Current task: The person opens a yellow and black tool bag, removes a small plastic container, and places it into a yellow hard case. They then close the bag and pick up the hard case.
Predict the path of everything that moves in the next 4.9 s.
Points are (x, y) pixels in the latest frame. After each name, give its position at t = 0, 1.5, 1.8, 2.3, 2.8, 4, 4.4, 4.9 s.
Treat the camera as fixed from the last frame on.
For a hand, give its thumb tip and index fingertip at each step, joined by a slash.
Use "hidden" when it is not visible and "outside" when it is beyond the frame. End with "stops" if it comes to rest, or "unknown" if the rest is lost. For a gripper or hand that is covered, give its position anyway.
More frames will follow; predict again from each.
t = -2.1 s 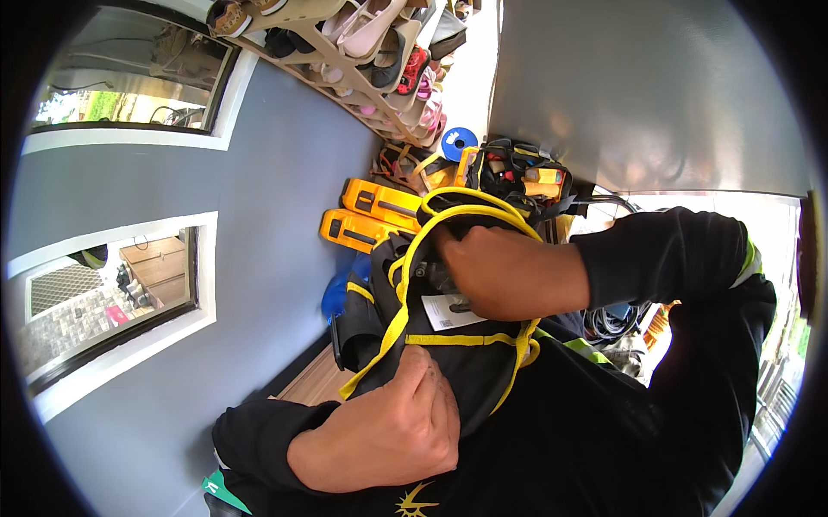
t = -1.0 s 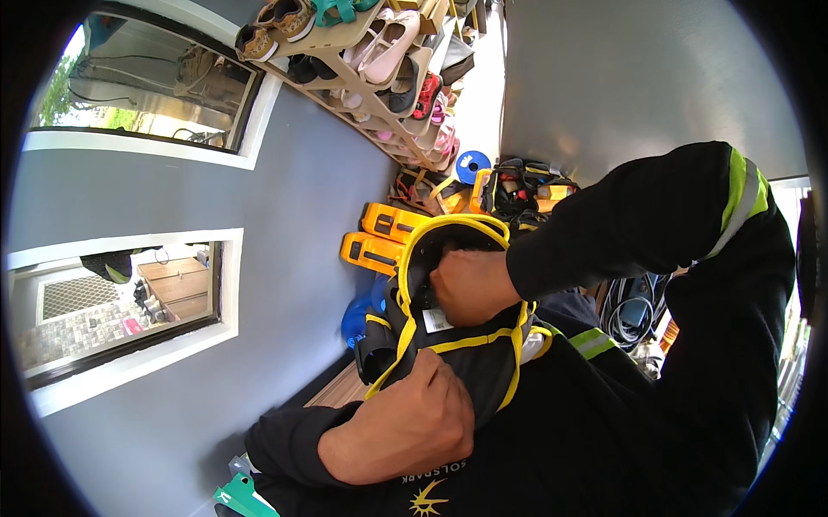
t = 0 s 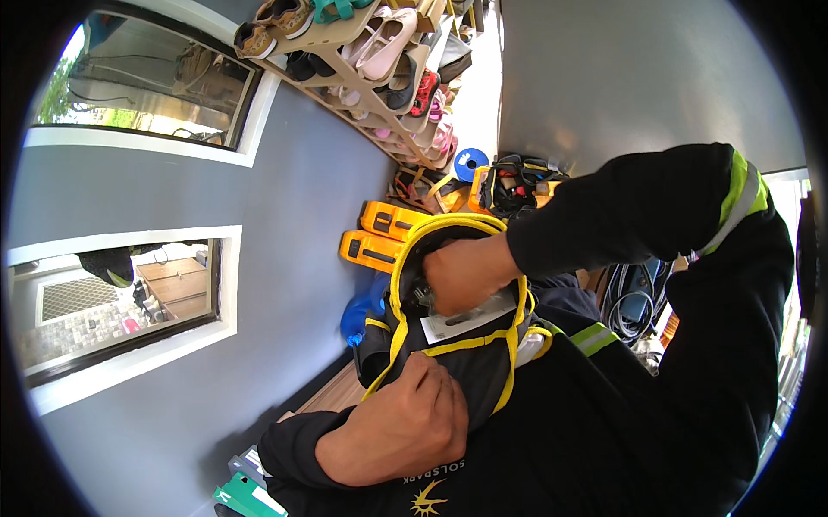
black tool pouch with yellow trim: (446, 326) (456, 339) (455, 338) (440, 338) (436, 336) (463, 330) (457, 324) (454, 328)
clear plastic bag of screws: hidden hidden hidden hidden (478, 282) hidden (466, 279) (461, 303)
clear hardware packet with white card: (466, 318) (485, 335) (484, 334) (452, 313) hidden hidden hidden hidden
left hand: (441, 413)/(437, 382) (443, 443)/(451, 406) (434, 438)/(440, 405) (426, 432)/(428, 402) (435, 412)/(436, 389) (455, 393)/(471, 365) (453, 394)/(466, 367) (459, 393)/(461, 363)
right hand: (464, 307)/(459, 289) (521, 404)/(478, 362) (525, 401)/(479, 362) (498, 318)/(478, 260) (510, 386)/(501, 365) (490, 266)/(489, 254) (519, 306)/(503, 293) (523, 352)/(493, 337)

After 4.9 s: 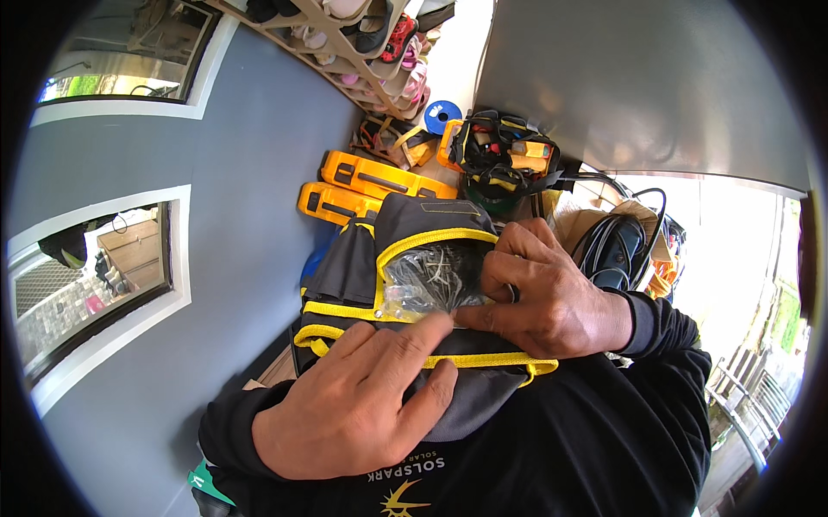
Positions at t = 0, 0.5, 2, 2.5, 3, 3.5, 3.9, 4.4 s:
black tool pouch with yellow trim: (420, 310) (409, 317) (442, 326) (445, 305) stops
clear plastic bag of screws: (430, 280) (426, 291) (410, 300) (406, 288) (415, 280) (414, 279) (421, 285) (423, 287)
left hand: (427, 391)/(430, 357) (394, 394)/(425, 355) (392, 383)/(424, 340) (391, 364)/(423, 328) (390, 353)/(418, 322) (393, 356)/(420, 324) (397, 360)/(428, 325) (397, 361)/(428, 324)
right hand: (499, 337)/(466, 321) (455, 325)/(454, 261) (347, 268)/(394, 258) (350, 278)/(387, 251) (353, 292)/(362, 268) (356, 286)/(370, 254) (355, 284)/(384, 241) (362, 282)/(386, 255)

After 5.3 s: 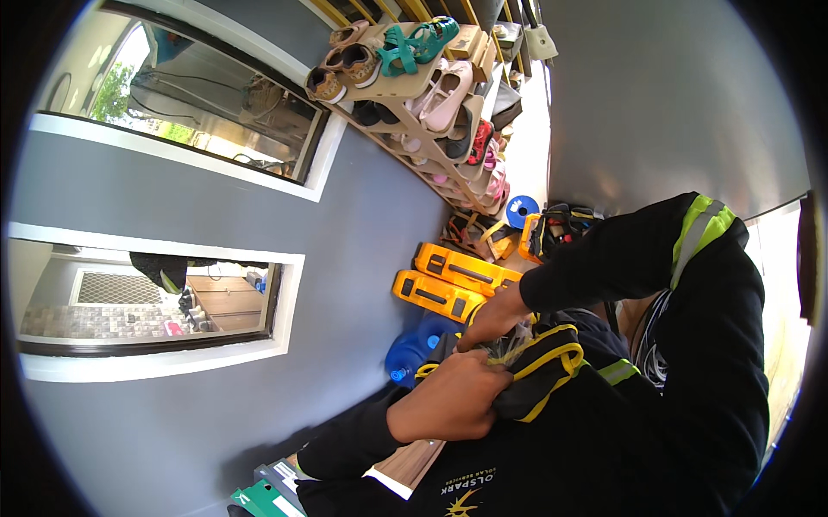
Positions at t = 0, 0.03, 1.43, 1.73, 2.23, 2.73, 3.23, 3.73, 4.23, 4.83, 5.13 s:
silver drill bit: hidden hidden hidden hidden hidden hidden hidden hidden hidden (512, 292) (511, 312)
left hand: (483, 405)/(510, 377) (483, 404)/(510, 376) (485, 400)/(510, 368) (489, 405)/(514, 375) (495, 420)/(517, 387) (495, 414)/(499, 340) (487, 415)/(493, 351) (492, 412)/(494, 355) (491, 416)/(502, 355) stops
right hand: (452, 351)/(476, 348) (452, 351)/(474, 349) (457, 343)/(472, 343) (464, 345)/(494, 330) (489, 329)/(497, 319) (501, 316)/(500, 315) (496, 317)/(490, 318) (487, 315)/(484, 315) (496, 331)/(496, 322) (519, 271)/(504, 264) (520, 289)/(498, 283)

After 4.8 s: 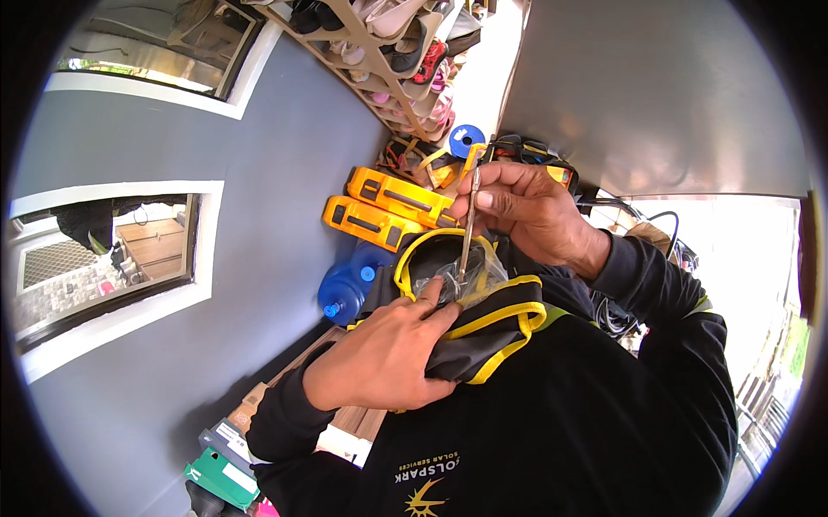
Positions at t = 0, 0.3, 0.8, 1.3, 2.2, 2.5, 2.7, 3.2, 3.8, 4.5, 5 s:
black tool pouch with yellow trim: (466, 313) (472, 307) (464, 312) (469, 320) (476, 310) (479, 307) (480, 303) (473, 294) (470, 283) (463, 286) (461, 278)
clear plastic bag of screws: (466, 278) (462, 275) (460, 276) (439, 290) (468, 278) (471, 277) (473, 276) (468, 276) (466, 268) (472, 264) hidden
silver drill bit: (470, 222) (472, 247) hidden hidden hidden hidden hidden hidden hidden hidden hidden
left hand: (440, 378)/(453, 307) (443, 378)/(451, 306) (438, 378)/(449, 309) (441, 378)/(451, 307) (447, 371)/(459, 300) (452, 369)/(460, 298) (455, 368)/(459, 300) (452, 352)/(465, 287) (443, 351)/(459, 291) (443, 346)/(457, 287) (447, 334)/(456, 284)
right hand: (479, 196)/(461, 186) (486, 218)/(456, 208) (447, 229)/(437, 220) (426, 273)/(414, 263) (451, 272)/(453, 264) (446, 270)/(451, 264) (464, 264)/(461, 259) (446, 263)/(453, 264) (442, 257)/(452, 259) (436, 245)/(436, 237) (424, 240)/(418, 231)

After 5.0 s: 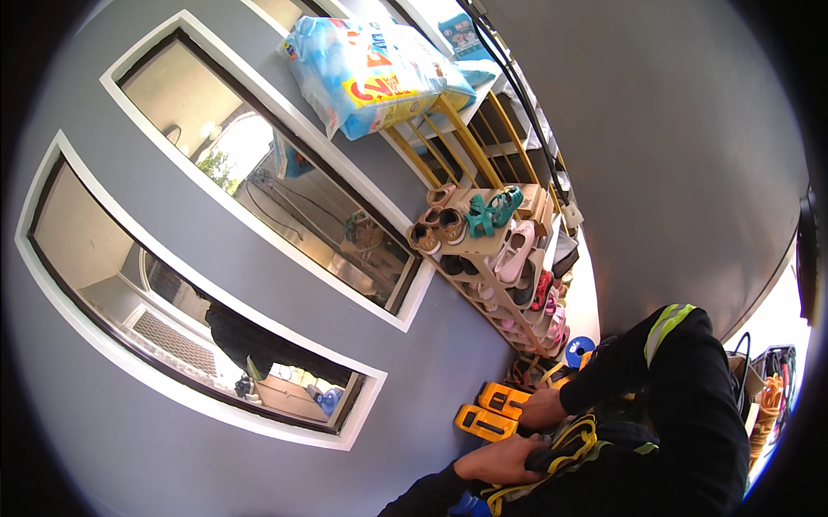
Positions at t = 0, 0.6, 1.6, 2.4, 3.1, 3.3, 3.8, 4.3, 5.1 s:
black tool pouch with yellow trim: (559, 446) (568, 456) (564, 458) (562, 457) (556, 459) (550, 459) (540, 466) (539, 459) (550, 449)
clear plastic bag of screws: hidden hidden (561, 428) (553, 434) (553, 425) (551, 431) (529, 434) hidden hidden
left hand: (542, 475)/(553, 446) (542, 485)/(558, 446) (542, 492)/(552, 456) (540, 491)/(549, 454) (531, 491)/(548, 448) (528, 494)/(548, 450) (528, 495)/(557, 466) (534, 492)/(560, 464) (530, 476)/(558, 449)
right hand: (535, 426)/(532, 420) (545, 429)/(542, 423) (550, 396)/(543, 393) (557, 418)/(551, 414) (541, 405)/(543, 411) (555, 421)/(547, 418) (544, 435)/(544, 415) (545, 401)/(550, 399) (557, 418)/(556, 412)

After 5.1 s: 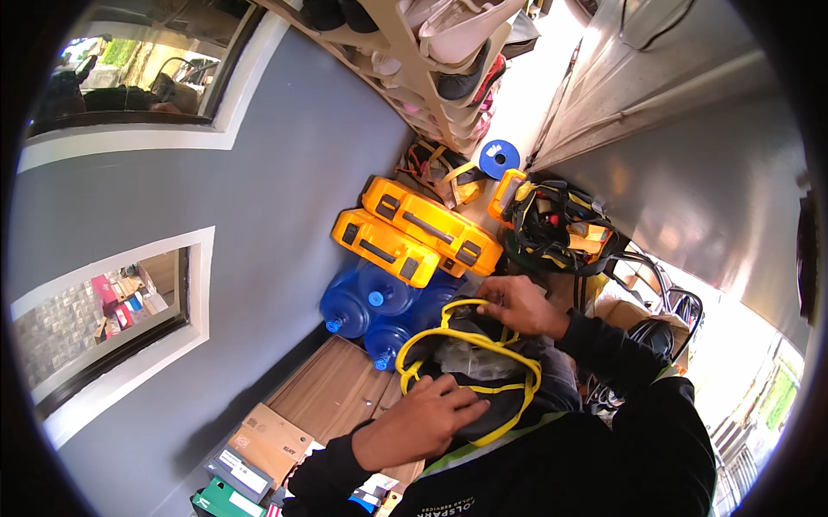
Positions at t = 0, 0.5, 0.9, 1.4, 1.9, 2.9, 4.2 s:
black tool pouch with yellow trim: (468, 368) (453, 321) (462, 306) (460, 287) (458, 289) (460, 279) (460, 279)
clear hardware packet with white card: (468, 359) (454, 318) hidden hidden hidden hidden hidden
left hand: (445, 430)/(486, 403) (462, 354)/(468, 350) (471, 331)/(476, 330) (452, 304)/(455, 300) (380, 254)/(354, 262) (365, 227)/(330, 235) (364, 230)/(337, 237)
right hand: (480, 311)/(479, 297) (483, 344)/(467, 306) (473, 356)/(474, 307) (465, 310)/(461, 289) (459, 320)/(464, 285) (445, 178)/(448, 173) (458, 188)/(456, 179)

